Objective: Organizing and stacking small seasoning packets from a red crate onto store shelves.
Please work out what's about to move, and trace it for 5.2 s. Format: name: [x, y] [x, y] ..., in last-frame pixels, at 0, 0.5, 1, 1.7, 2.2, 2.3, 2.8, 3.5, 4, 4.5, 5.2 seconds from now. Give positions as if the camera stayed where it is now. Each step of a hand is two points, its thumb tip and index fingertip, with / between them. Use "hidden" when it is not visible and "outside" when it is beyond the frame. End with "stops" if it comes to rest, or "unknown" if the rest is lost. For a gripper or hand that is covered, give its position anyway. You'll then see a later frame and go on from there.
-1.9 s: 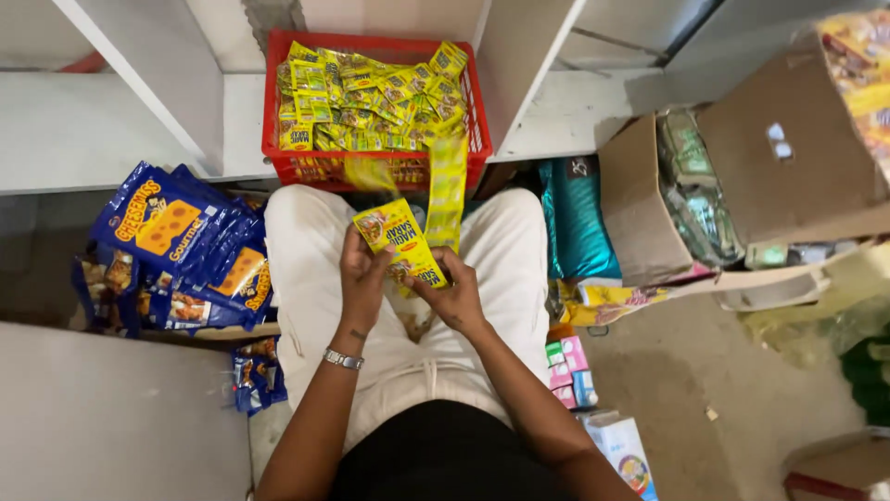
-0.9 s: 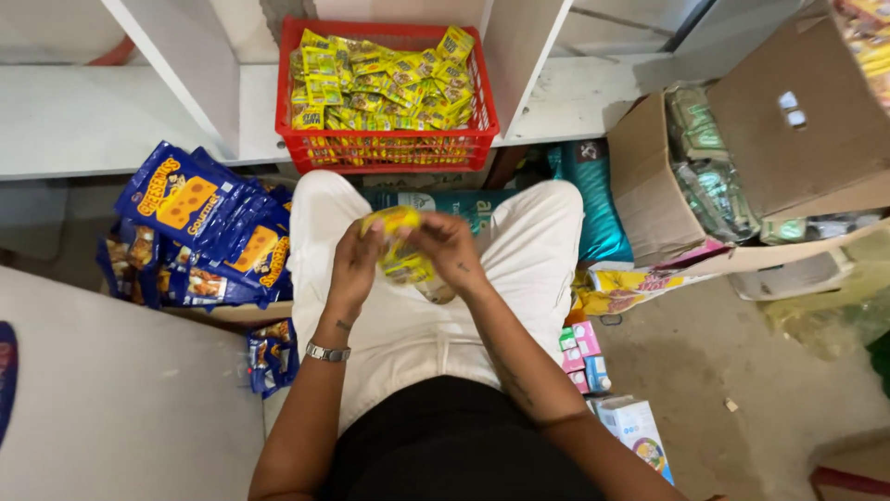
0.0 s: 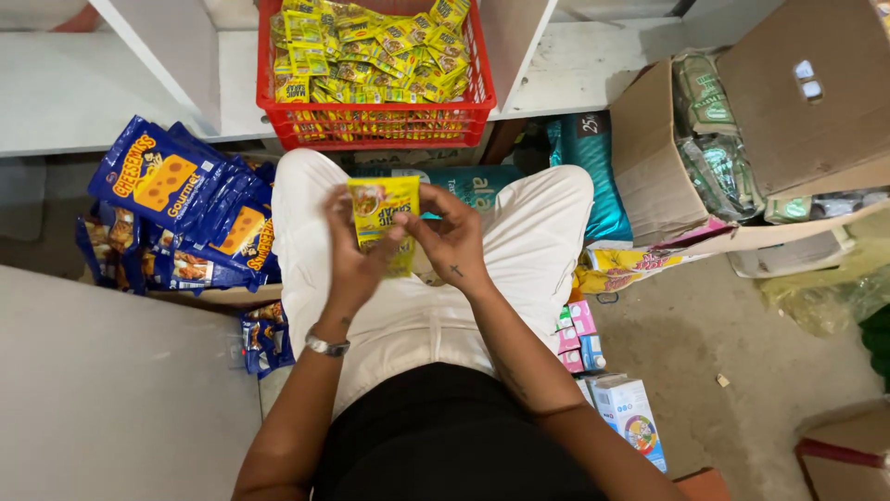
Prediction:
yellow Magic Sarap sachet strip: [384, 223] [330, 233] [291, 221] [373, 256] [381, 258] [390, 268] [418, 219] [283, 228] [356, 239] [356, 239] [403, 186]
left hand: [388, 225]/[358, 200] [336, 224]/[308, 198] [263, 209]/[254, 192] [340, 220]/[373, 218] [361, 240]/[329, 178] [376, 245]/[350, 184] [399, 236]/[354, 178] [272, 232]/[261, 199] [345, 228]/[342, 200] [321, 223]/[333, 201] [376, 170]/[361, 132]
right hand: [398, 220]/[402, 193] [411, 220]/[397, 227] [384, 277]/[372, 257] [386, 301]/[381, 267] [412, 250]/[415, 190] [410, 268]/[401, 202] [420, 232]/[427, 191] [411, 222]/[410, 223] [396, 256]/[403, 181] [375, 284]/[367, 214] [403, 225]/[433, 134]

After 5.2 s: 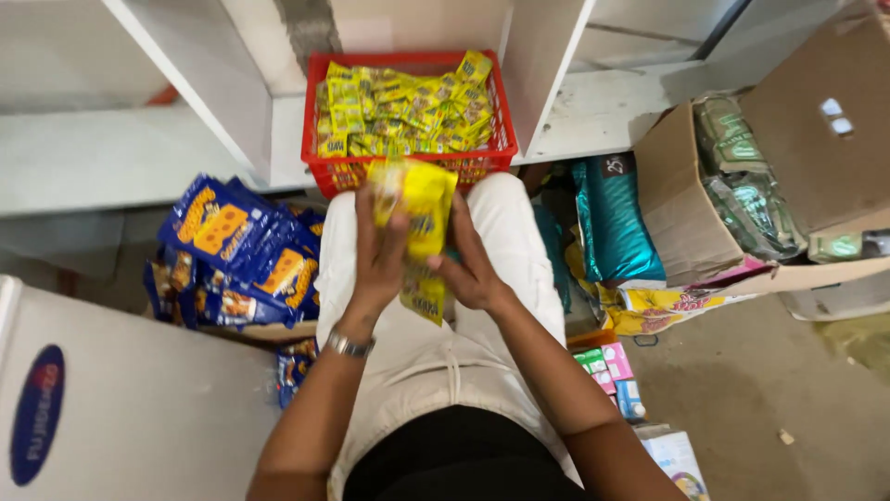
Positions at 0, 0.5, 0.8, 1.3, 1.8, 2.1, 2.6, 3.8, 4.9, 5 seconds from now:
yellow Magic Sarap sachet strip: [420, 230] [427, 2] outside outside outside outside outside hidden hidden hidden
yellow Magic Sarap sachet strip: hidden hidden hidden hidden hidden hidden [399, 104] [409, 117] [454, 131] [473, 132]
left hand: [399, 216]/[387, 183] [433, 46]/[399, 10] outside outside outside outside [338, 161]/[335, 155] [417, 133]/[412, 129] [456, 141]/[443, 126] [452, 152]/[439, 139]
right hand: [424, 265]/[451, 182] [453, 66]/[465, 21] outside outside outside [426, 110]/[422, 95] [422, 107]/[415, 100] [453, 130]/[448, 123] [504, 120]/[502, 111] [553, 106]/[550, 98]

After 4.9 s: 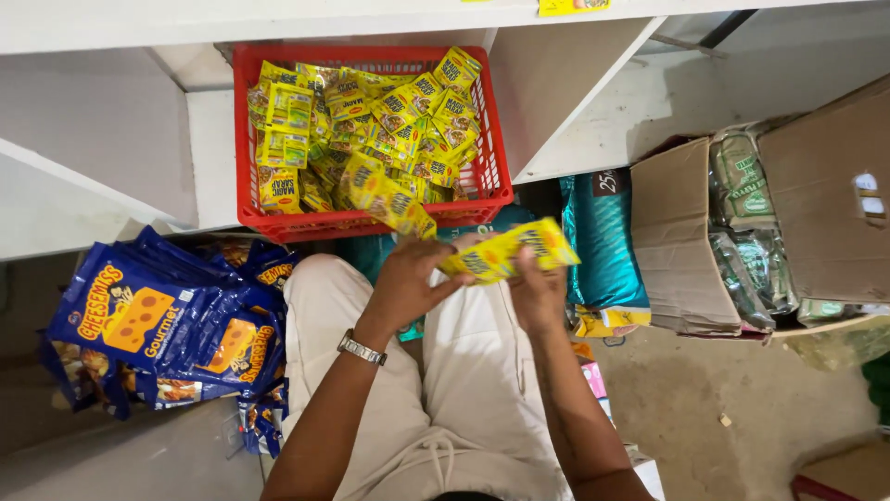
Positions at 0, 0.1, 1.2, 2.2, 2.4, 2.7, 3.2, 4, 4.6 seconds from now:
yellow Magic Sarap sachet strip: [466, 259] [488, 260] [565, 243] [484, 294] [500, 278] [492, 285] [504, 239] [572, 230] [584, 225]
left hand: [469, 279]/[453, 252] [464, 285]/[447, 259] [438, 304]/[426, 296] [444, 263]/[460, 238] [455, 261]/[454, 261] [463, 265]/[475, 256] [474, 261]/[450, 223] [422, 325]/[430, 294] [423, 308]/[431, 288]
right hand: [526, 252]/[522, 229] [584, 247]/[579, 224] [732, 221]/[736, 198] [486, 310]/[494, 259] [545, 273]/[558, 232] [514, 307]/[510, 243] [517, 245]/[491, 198] [685, 188]/[633, 153] [713, 192]/[667, 149]

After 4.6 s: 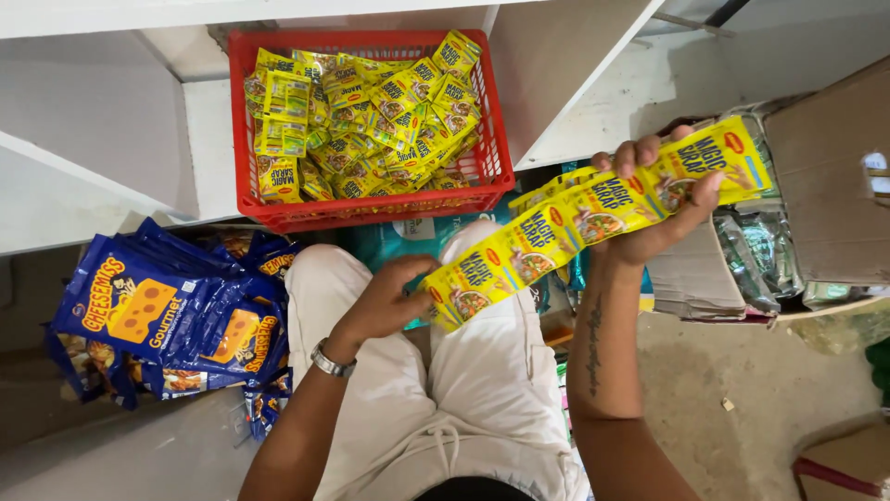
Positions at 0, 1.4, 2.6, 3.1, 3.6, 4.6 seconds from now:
yellow Magic Sarap sachet strip: [591, 216] [408, 179] outside outside outside outside
left hand: [429, 301]/[437, 281] [423, 118]/[408, 86] outside outside unknown
right hand: [725, 180]/[677, 136] [423, 182]/[415, 132] outside outside [455, 120]/[451, 104] [420, 210]/[432, 203]

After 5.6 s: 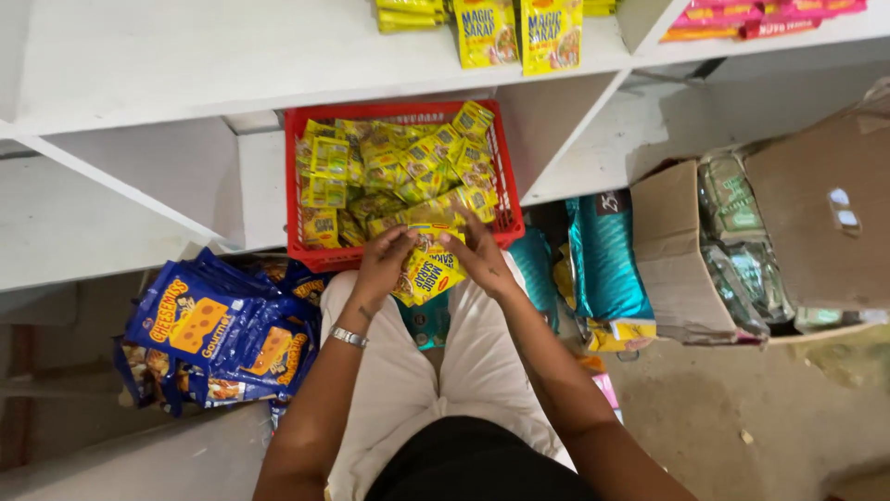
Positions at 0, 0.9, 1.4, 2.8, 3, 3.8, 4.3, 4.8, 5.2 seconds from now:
yellow Magic Sarap sachet strip: [428, 259] [433, 248] [474, 253] [408, 260] [402, 255] [409, 281] [423, 273] [409, 273] [412, 255]
left hand: [415, 237]/[418, 237] [429, 313]/[416, 291] [437, 324]/[455, 268] [383, 233]/[377, 233] [386, 230]/[375, 228] [403, 266]/[405, 260] [411, 283]/[404, 280] [393, 254]/[383, 252] [418, 267]/[399, 233]
right hand: [439, 239]/[455, 198] [471, 179]/[467, 169] [482, 183]/[475, 172] [436, 234]/[414, 223] [406, 264]/[408, 246] [416, 276]/[416, 229] [435, 250]/[430, 244] [415, 281]/[414, 252] [417, 247]/[416, 220]

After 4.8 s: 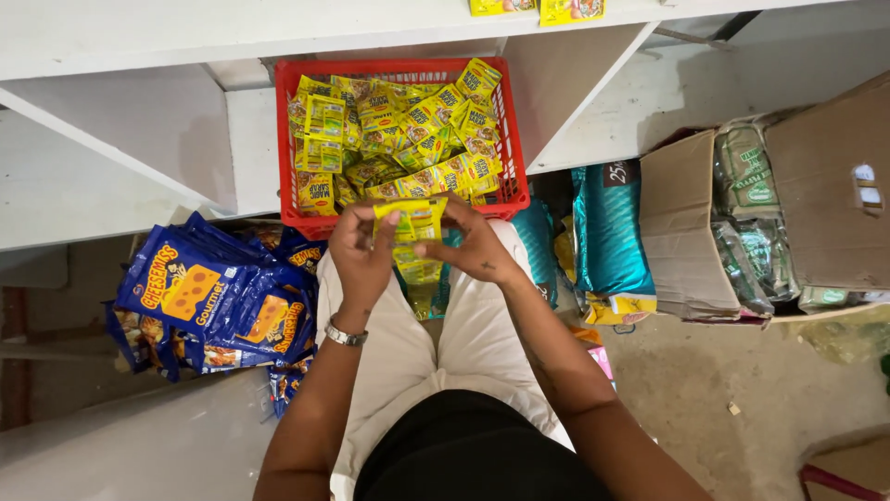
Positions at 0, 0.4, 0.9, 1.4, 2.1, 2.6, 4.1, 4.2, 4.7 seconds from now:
yellow Magic Sarap sachet strip: [413, 239] [417, 220] [424, 235] [443, 259] [416, 250] [412, 249] [412, 211] [413, 211] [427, 193]
left hand: [396, 218]/[386, 217] [423, 233]/[404, 196] [411, 228]/[401, 199] [406, 234]/[428, 216] [367, 219]/[401, 211] [364, 212]/[368, 193] [418, 222]/[409, 194] [417, 221]/[408, 192] [428, 216]/[415, 192]
right hand: [420, 248]/[419, 217] [423, 211]/[422, 182] [442, 221]/[440, 198] [459, 201]/[427, 208] [421, 244]/[411, 231] [419, 253]/[411, 241] [418, 225]/[420, 183] [419, 224]/[415, 193] [438, 179]/[433, 163]

